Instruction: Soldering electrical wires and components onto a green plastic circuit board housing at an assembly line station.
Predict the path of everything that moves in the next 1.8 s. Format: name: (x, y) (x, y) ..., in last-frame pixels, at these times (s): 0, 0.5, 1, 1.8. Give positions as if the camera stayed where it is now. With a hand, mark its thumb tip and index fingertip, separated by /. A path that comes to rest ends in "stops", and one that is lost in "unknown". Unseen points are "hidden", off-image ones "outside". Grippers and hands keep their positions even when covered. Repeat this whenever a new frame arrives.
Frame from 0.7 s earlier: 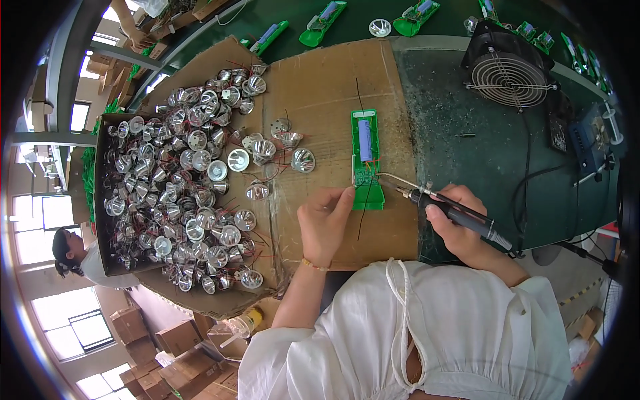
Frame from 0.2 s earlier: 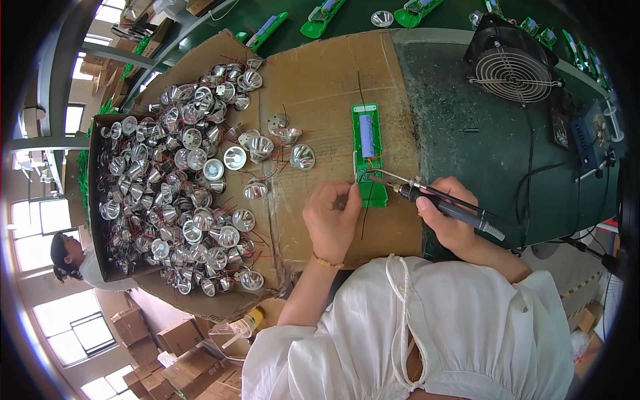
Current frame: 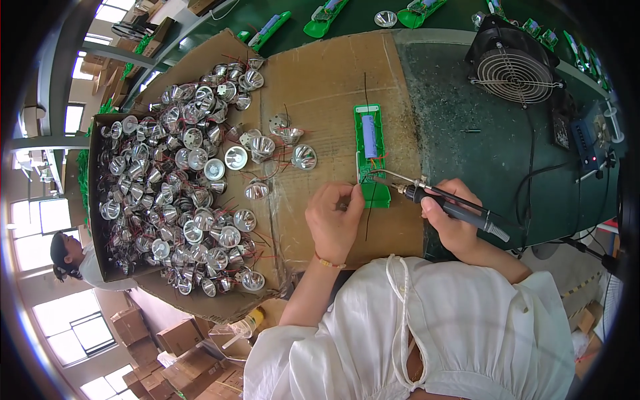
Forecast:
soldering iron with solder feed tube: (454, 209) (461, 210) (459, 213) (472, 204)
right hand: (423, 199)/(431, 194) (433, 200)/(439, 194) (431, 203)/(435, 198) (445, 193)/(450, 185)

